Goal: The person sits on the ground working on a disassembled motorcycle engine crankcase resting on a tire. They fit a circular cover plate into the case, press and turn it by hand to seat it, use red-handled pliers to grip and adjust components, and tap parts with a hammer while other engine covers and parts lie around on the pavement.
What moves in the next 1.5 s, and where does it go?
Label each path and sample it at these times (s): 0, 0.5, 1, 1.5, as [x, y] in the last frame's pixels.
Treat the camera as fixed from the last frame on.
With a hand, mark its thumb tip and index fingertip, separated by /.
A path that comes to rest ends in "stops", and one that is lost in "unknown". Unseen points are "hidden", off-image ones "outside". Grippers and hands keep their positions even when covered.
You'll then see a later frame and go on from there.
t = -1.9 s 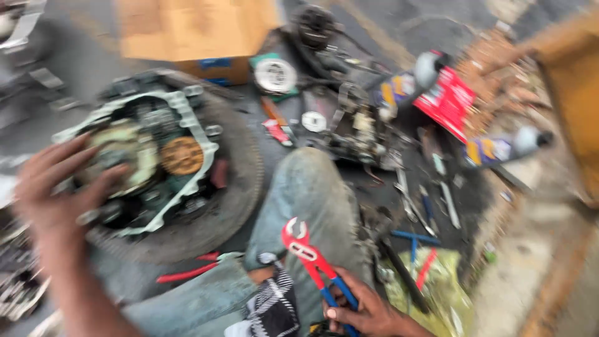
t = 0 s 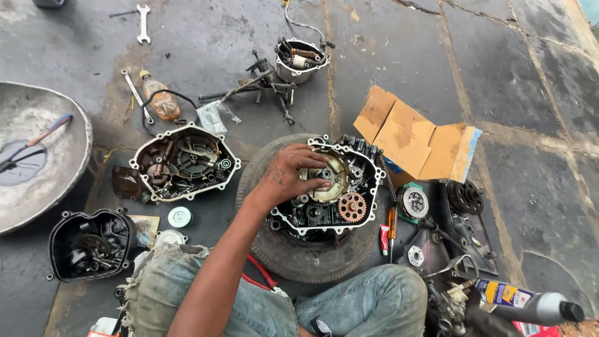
hammer with dark handle: [485, 323] [368, 172] [362, 174] [357, 178]
right hand: [448, 308]/[459, 279] [353, 181]/[359, 175] [340, 179]/[348, 168] [345, 179]/[349, 173]

